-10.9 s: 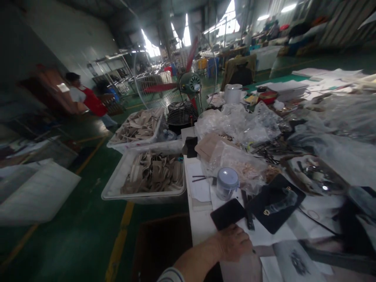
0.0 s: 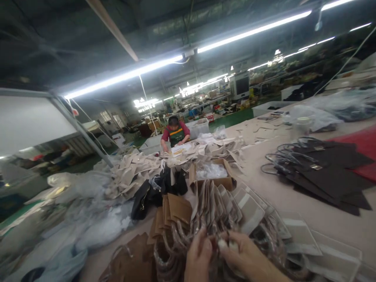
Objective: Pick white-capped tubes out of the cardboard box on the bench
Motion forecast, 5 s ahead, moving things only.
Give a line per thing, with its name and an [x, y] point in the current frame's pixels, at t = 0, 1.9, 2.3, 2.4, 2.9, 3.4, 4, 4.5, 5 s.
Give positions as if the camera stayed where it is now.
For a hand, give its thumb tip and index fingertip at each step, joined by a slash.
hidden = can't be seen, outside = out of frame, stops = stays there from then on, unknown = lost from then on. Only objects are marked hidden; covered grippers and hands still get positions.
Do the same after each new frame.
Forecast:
pair of white-capped metal tubes: [226, 246] [242, 200] stops
crumpled clear plastic bag: [210, 171] hidden hidden hidden [220, 169] stops
right hand: [218, 244]/[217, 250] [241, 200]/[238, 196] stops

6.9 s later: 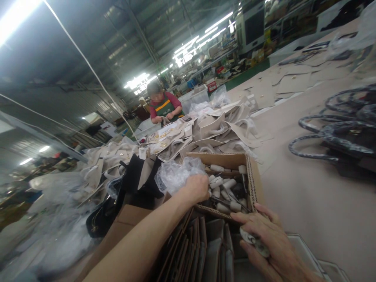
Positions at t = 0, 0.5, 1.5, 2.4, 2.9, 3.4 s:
pair of white-capped metal tubes: [253, 240] [252, 240] [255, 240] [311, 219] outside outside
white-capped metal tube: hidden hidden [234, 183] [235, 204] [242, 209] hidden
left hand: [205, 191]/[206, 186] [204, 192]/[206, 194] [227, 187]/[230, 184] [235, 185]/[224, 179] [249, 194]/[226, 180] unknown
right hand: [246, 238]/[242, 233] [248, 239]/[243, 231] [249, 238]/[245, 232] [323, 206]/[302, 196] outside outside

